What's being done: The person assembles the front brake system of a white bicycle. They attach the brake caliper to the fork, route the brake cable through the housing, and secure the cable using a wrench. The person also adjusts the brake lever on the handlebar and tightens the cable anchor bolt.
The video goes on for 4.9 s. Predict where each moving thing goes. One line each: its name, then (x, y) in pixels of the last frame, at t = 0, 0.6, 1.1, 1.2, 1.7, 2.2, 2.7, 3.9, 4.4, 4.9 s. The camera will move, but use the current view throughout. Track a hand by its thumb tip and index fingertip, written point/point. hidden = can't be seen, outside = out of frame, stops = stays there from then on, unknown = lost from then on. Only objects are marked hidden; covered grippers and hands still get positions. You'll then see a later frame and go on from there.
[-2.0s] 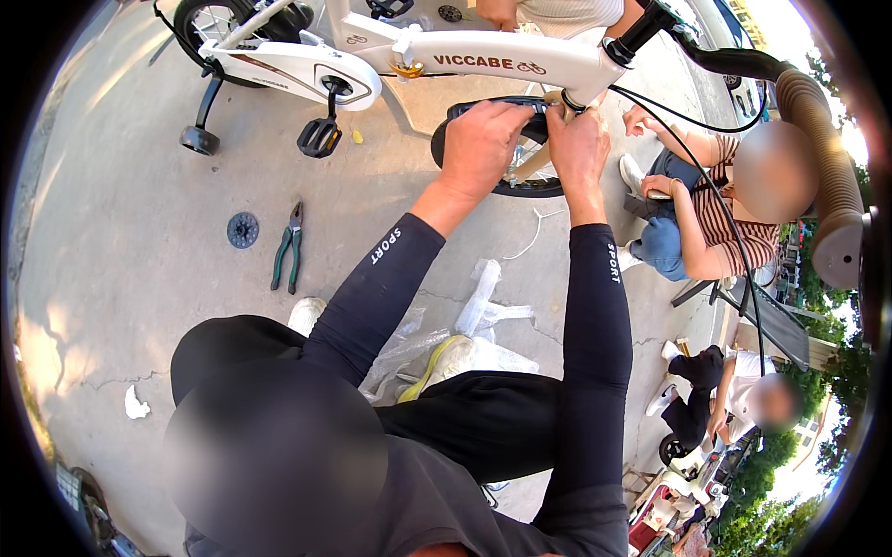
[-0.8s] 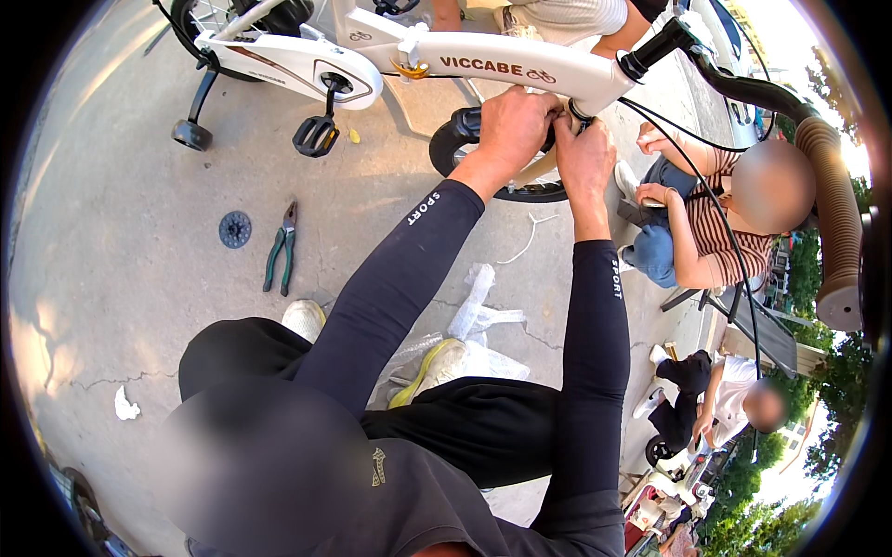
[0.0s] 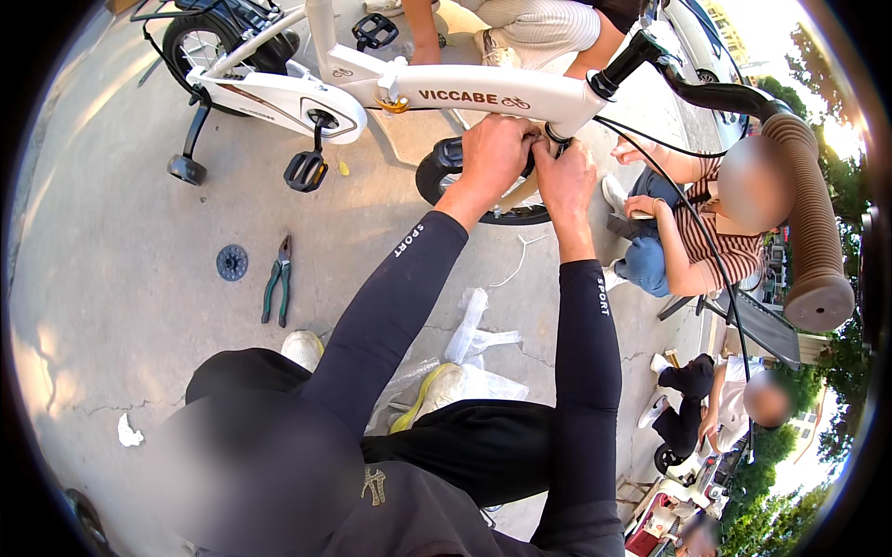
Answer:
black front fender: (452, 152) (452, 153) (456, 155) (456, 155) (455, 154) (453, 153) (519, 157) stops
left hand: (535, 140)/(536, 132) (535, 142)/(533, 139) (534, 140)/(539, 125) (533, 140)/(538, 128) (532, 141)/(533, 132) (531, 140)/(527, 129) (530, 142)/(528, 131) (523, 128)/(521, 117) (521, 132)/(519, 124) (526, 136)/(523, 127)
right hand: (539, 139)/(564, 147) (541, 137)/(562, 135) (545, 136)/(571, 128) (548, 136)/(566, 130) (557, 140)/(562, 128) (567, 142)/(560, 136) (564, 144)/(560, 136) (559, 133)/(553, 129) stops

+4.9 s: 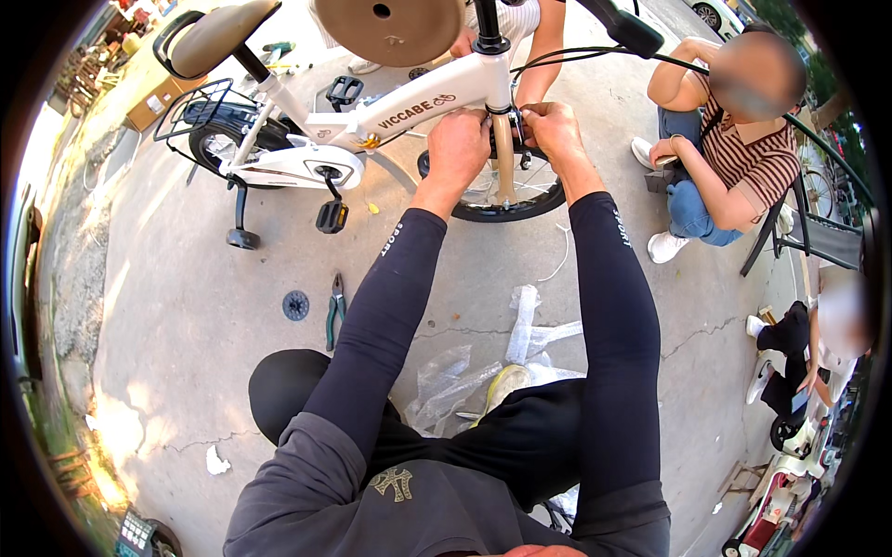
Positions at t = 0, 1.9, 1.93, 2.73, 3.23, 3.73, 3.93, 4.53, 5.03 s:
left hand: (489, 123)/(486, 117) (485, 121)/(481, 118) (485, 122)/(481, 118) (481, 159)/(479, 114) (482, 158)/(481, 111) (483, 159)/(483, 108) (482, 160)/(483, 109) (475, 134)/(478, 117) (481, 120)/(478, 120)
right hand: (524, 111)/(519, 111) (526, 114)/(519, 115) (525, 114)/(518, 115) (533, 112)/(524, 109) (537, 123)/(534, 135) (519, 119)/(514, 125) stops

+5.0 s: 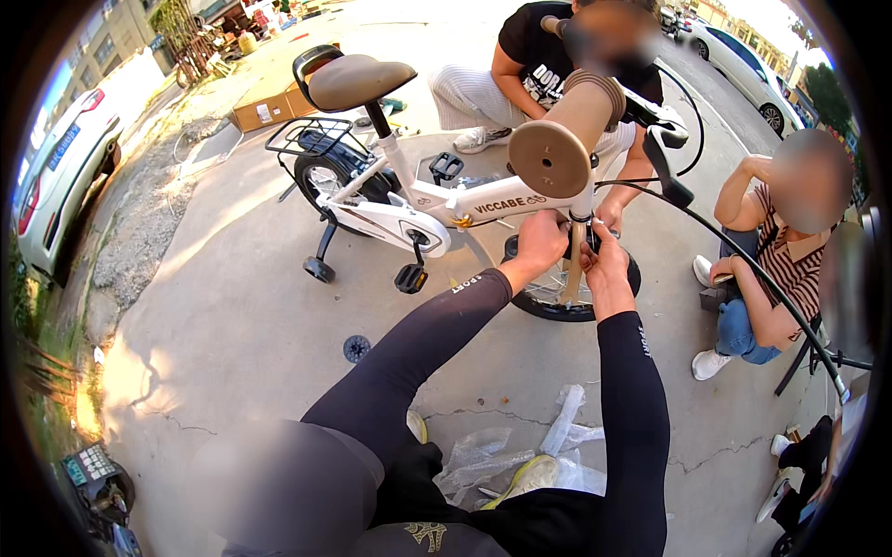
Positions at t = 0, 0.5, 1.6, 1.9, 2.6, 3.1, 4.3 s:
white child's bicycle: (482, 209) (482, 209) (482, 209) (482, 209) (482, 209) (479, 207) (457, 204)
black front brake caliper: (591, 238) (605, 230) (597, 236) (597, 235) (595, 241) (578, 237) (557, 235)
black front fender: (566, 248) (518, 244) (566, 242) (549, 238) (546, 238) (536, 238) (514, 217)
left hand: (568, 223)/(564, 222) (572, 226)/(568, 227) (567, 223)/(565, 222) (541, 253)/(522, 255) (575, 248)/(568, 269) (558, 229)/(580, 258) (519, 215)/(534, 241)
right hand: (594, 217)/(592, 229) (603, 212)/(601, 220) (598, 215)/(597, 225) (597, 217)/(599, 228) (600, 225)/(601, 235) (583, 222)/(577, 236) (555, 236)/(539, 242)

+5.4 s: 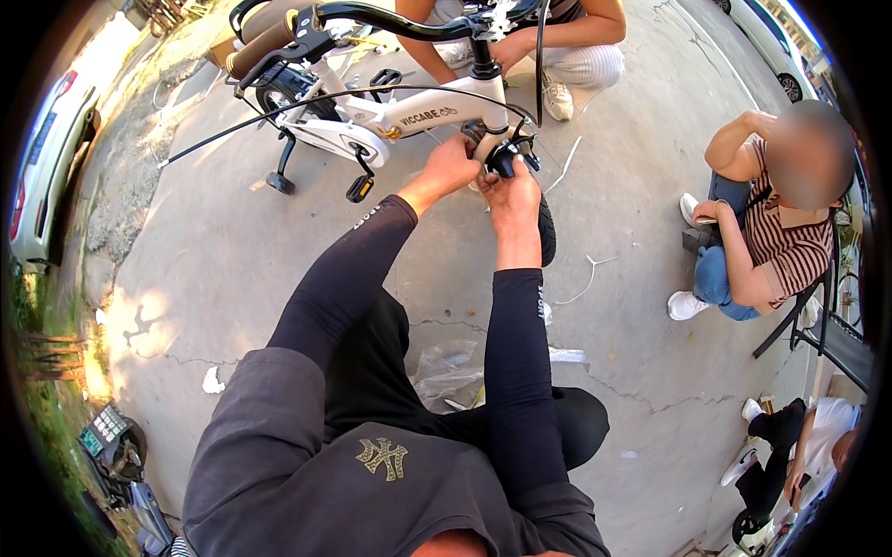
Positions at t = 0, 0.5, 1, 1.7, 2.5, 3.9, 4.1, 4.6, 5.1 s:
black front fender: (472, 134) (474, 136) (472, 131) (479, 152) (488, 154) stops
left hand: (475, 160)/(470, 143) (478, 160)/(469, 147) (489, 177)/(475, 175) (473, 176)/(459, 177) (480, 172)/(467, 174) stops
right hand: (520, 156)/(500, 153) (518, 154)/(502, 155) (514, 155)/(501, 157) (503, 149)/(490, 155) (514, 151)/(499, 157) stops

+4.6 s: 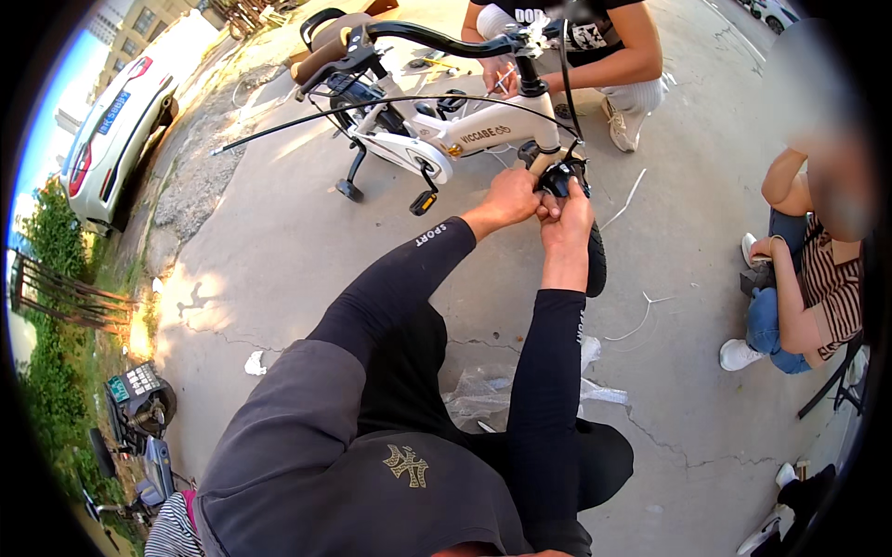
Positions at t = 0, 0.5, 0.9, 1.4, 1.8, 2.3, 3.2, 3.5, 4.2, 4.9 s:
black front fender: (553, 180) (547, 176) (547, 175) (548, 177) (547, 177) (552, 181) (558, 187) (565, 191) (569, 202) (568, 194)
black brake cable: (355, 106) (355, 106) (355, 106) (355, 106) (355, 106) (355, 106) (355, 106) (355, 106) (355, 106) (355, 149)
left hand: (542, 196)/(532, 197) (537, 196)/(526, 197) (538, 196)/(524, 199) (538, 196)/(527, 200) (540, 196)/(526, 198) (540, 197)/(530, 198) (542, 199)/(527, 202) (544, 202)/(530, 210) (528, 222)/(523, 219) (273, 168)/(264, 170)
right hand: (576, 176)/(559, 182) (572, 175)/(555, 179) (570, 175)/(554, 180) (571, 176)/(555, 183) (573, 177)/(555, 181) (576, 179)/(560, 179) (586, 191)/(558, 195) (615, 195)/(610, 195) (556, 221)/(597, 191) (366, 148)/(363, 100)

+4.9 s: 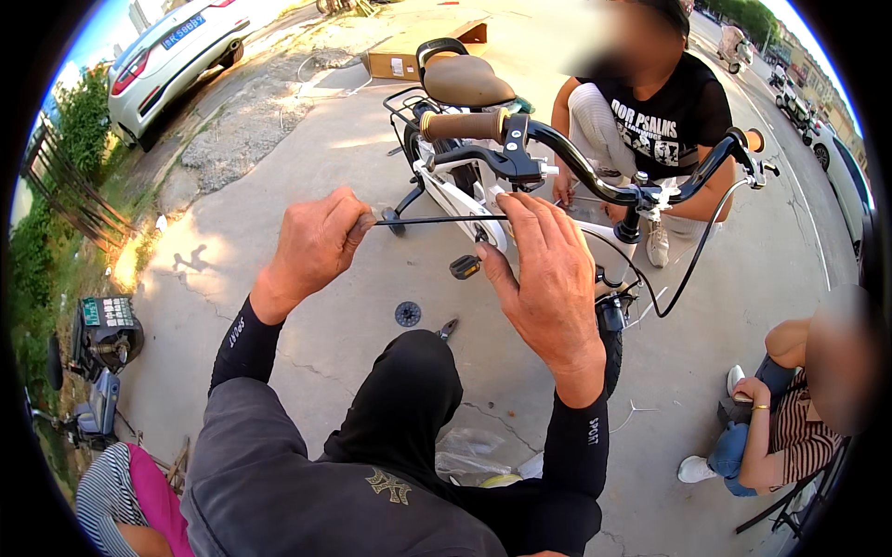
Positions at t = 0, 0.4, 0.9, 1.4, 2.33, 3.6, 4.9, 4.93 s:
white child's bicycle: (537, 202) (537, 202) (537, 202) (537, 202) (578, 245) (350, 152) (358, 169) (360, 169)
black brake cable: (453, 219) (407, 248) (498, 286) (489, 289) (320, 162) stops
left hand: (376, 215)/(365, 213) (351, 213)/(363, 206) (313, 341)/(305, 319) (320, 358)/(299, 340) (583, 229)/(594, 167) (288, 84)/(296, 70) (289, 116)/(289, 107) (291, 115)/(290, 106)
right hand: (490, 248)/(509, 201) (468, 276)/(487, 245) (387, 353)/(406, 338) (396, 363)/(402, 330) (764, 326)/(737, 322) (324, 292)/(338, 272) (542, 255)/(556, 241) (540, 263)/(554, 250)

